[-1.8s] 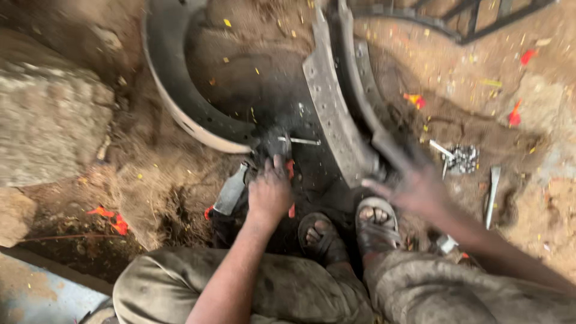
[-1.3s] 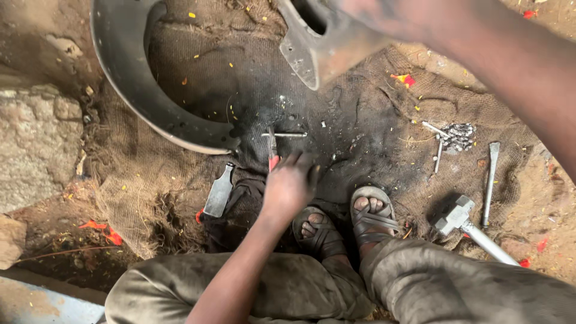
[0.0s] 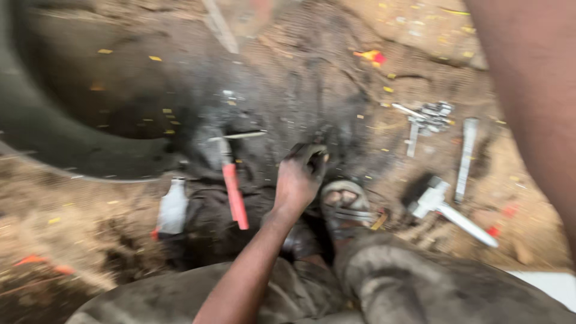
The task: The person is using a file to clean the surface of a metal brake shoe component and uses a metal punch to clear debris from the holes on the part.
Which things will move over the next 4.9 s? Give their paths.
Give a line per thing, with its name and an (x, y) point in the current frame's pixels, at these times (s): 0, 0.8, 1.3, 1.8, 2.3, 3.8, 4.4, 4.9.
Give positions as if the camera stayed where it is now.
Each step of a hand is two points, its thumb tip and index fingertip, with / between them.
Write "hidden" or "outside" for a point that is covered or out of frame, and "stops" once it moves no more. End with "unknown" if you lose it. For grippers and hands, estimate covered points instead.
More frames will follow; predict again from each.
rusty perforated brake shoe: (248, 18) (268, 58) (299, 98) (298, 80) stops
red-handled pliers: (231, 180) (231, 180) (231, 180) (228, 168) (269, 184) (545, 178) (468, 196) (488, 207)
left hand: (329, 158)/(327, 149) (255, 205)/(238, 187) (230, 195)/(189, 179) (230, 183)/(219, 177) (254, 199)/(259, 185) (291, 209)/(297, 189) (287, 201)/(292, 187) (276, 192)/(281, 180)
right hand: (299, 97)/(313, 75) (266, 89)/(286, 66) (331, 192)/(332, 162) (261, 168)/(246, 137) (290, 181)/(304, 174) (497, 161)/(492, 149) (455, 165)/(463, 159) (438, 144)/(440, 135)

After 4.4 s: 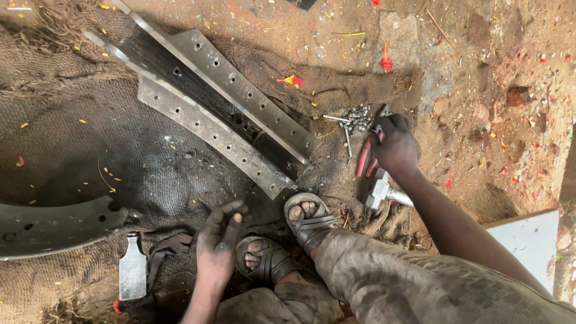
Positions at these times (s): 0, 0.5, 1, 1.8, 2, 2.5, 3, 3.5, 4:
red-handled pliers: (372, 148) (357, 141) stops
thin metal punch: (336, 119) (336, 119) (336, 119) (336, 119) (336, 119) (368, 105) (366, 116) (364, 131) (360, 154)
thin metal punch: (347, 141) (347, 141) (347, 141) (347, 141) (347, 141) (347, 141) (350, 153) (383, 155) (366, 168)
left hand: (238, 218)/(240, 204) (227, 215)/(228, 203) (227, 215)/(228, 203) (232, 215)/(234, 203) (233, 216)/(235, 204) (232, 214)/(235, 204) (226, 214)/(227, 203) (146, 248)/(121, 241) (139, 256)/(113, 258)
right hand: (372, 134)/(376, 127) (352, 122)/(351, 114) (346, 112)/(347, 105) (457, 91)/(451, 87) (383, 107)/(381, 102) (369, 117)/(371, 109) (354, 151)/(357, 148) (392, 144)/(393, 146) (330, 198)/(331, 190)

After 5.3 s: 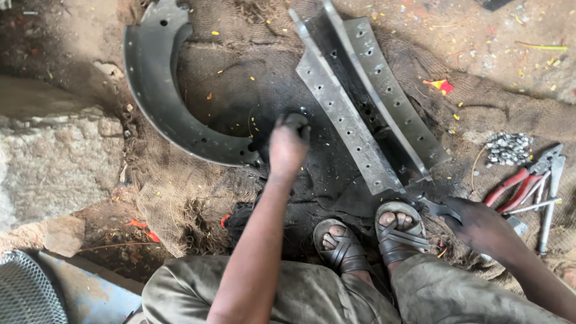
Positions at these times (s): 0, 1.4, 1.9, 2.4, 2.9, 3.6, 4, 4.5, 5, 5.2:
rusty perforated brake shoe: (367, 106) (367, 106) (365, 123) (405, 85) (392, 111) (398, 203) (406, 197) (399, 155) (400, 192) (359, 197)
flat metal file blade: (441, 210) (471, 169) (447, 182) (563, 118) (517, 150) (548, 182) (542, 192) (533, 242) (463, 250) (439, 230)
left hand: (307, 126)/(304, 121) outside (337, 34)/(327, 24) (311, 189)/(283, 139) (358, 104)/(345, 82) (379, 250)/(401, 224) (391, 241)/(388, 201) (392, 135)/(370, 123) (375, 174)/(369, 164) (342, 171)/(326, 175)
right hand: (446, 218)/(443, 204) (450, 176)/(436, 173) (434, 165)/(426, 164) (509, 127)/(507, 108) (492, 159)/(496, 126) (548, 193)/(540, 177) (522, 190)/(527, 173) (481, 230)/(474, 211) (446, 253)/(431, 232) (426, 247)/(427, 222)

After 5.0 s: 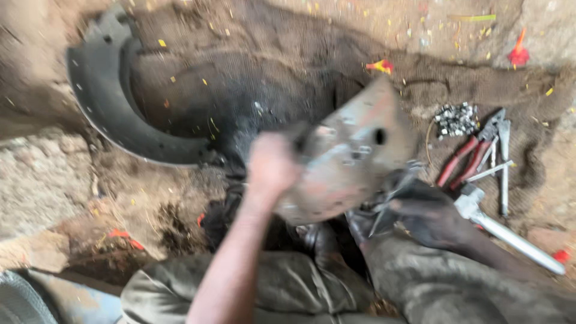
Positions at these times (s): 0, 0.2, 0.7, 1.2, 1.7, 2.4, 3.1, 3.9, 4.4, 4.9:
rusty perforated brake shoe: (347, 157) (315, 169) (312, 171) (313, 175) (310, 175) (312, 175) (315, 176) stops
flat metal file blade: (389, 198) (378, 187) (422, 138) (413, 140) (423, 152) (394, 173) (391, 159) (386, 151) stops
left hand: (312, 143)/(309, 134) (287, 145)/(276, 151) (279, 144)/(270, 154) (279, 146)/(272, 152) stops
right hand: (398, 208)/(386, 192) (386, 207)/(389, 184) (417, 140)/(423, 130) (425, 147)/(417, 128) (435, 160)/(436, 144) (411, 185)/(397, 168) (406, 169)/(398, 159) (405, 166)/(395, 154) (404, 160)/(398, 151) (402, 161)/(395, 153)

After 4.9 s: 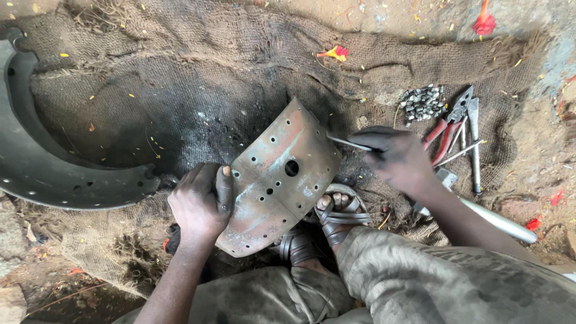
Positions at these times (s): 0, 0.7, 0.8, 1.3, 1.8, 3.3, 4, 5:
flat metal file blade: (350, 143) (351, 144) (350, 141) (351, 142) (346, 140) (334, 123) (334, 122) (320, 112)
right hand: (367, 153)/(358, 145) (364, 146)/(355, 138) (366, 152)/(358, 145) (366, 152)/(353, 139) (360, 145)/(349, 134) (353, 133)/(338, 120) (354, 132)/(340, 121) (343, 122)/(346, 125)

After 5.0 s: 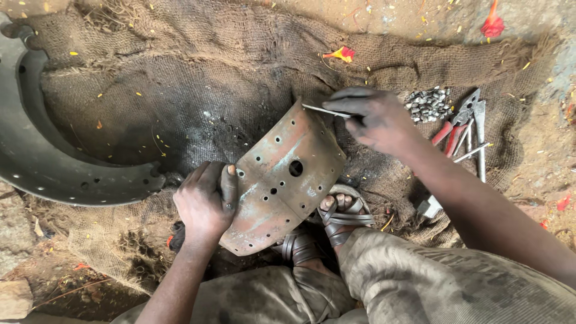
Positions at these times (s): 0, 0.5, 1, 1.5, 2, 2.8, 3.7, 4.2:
flat metal file blade: (327, 111) (334, 119) (341, 127) (356, 152) (370, 168) (368, 168) (366, 168) (359, 161)
right hand: (349, 120)/(352, 124) (357, 125)/(367, 131) (359, 133)/(361, 136) (374, 157)/(361, 144) (392, 180)/(376, 165) (395, 181)/(382, 170) (392, 184)/(377, 168) (384, 176)/(373, 165)

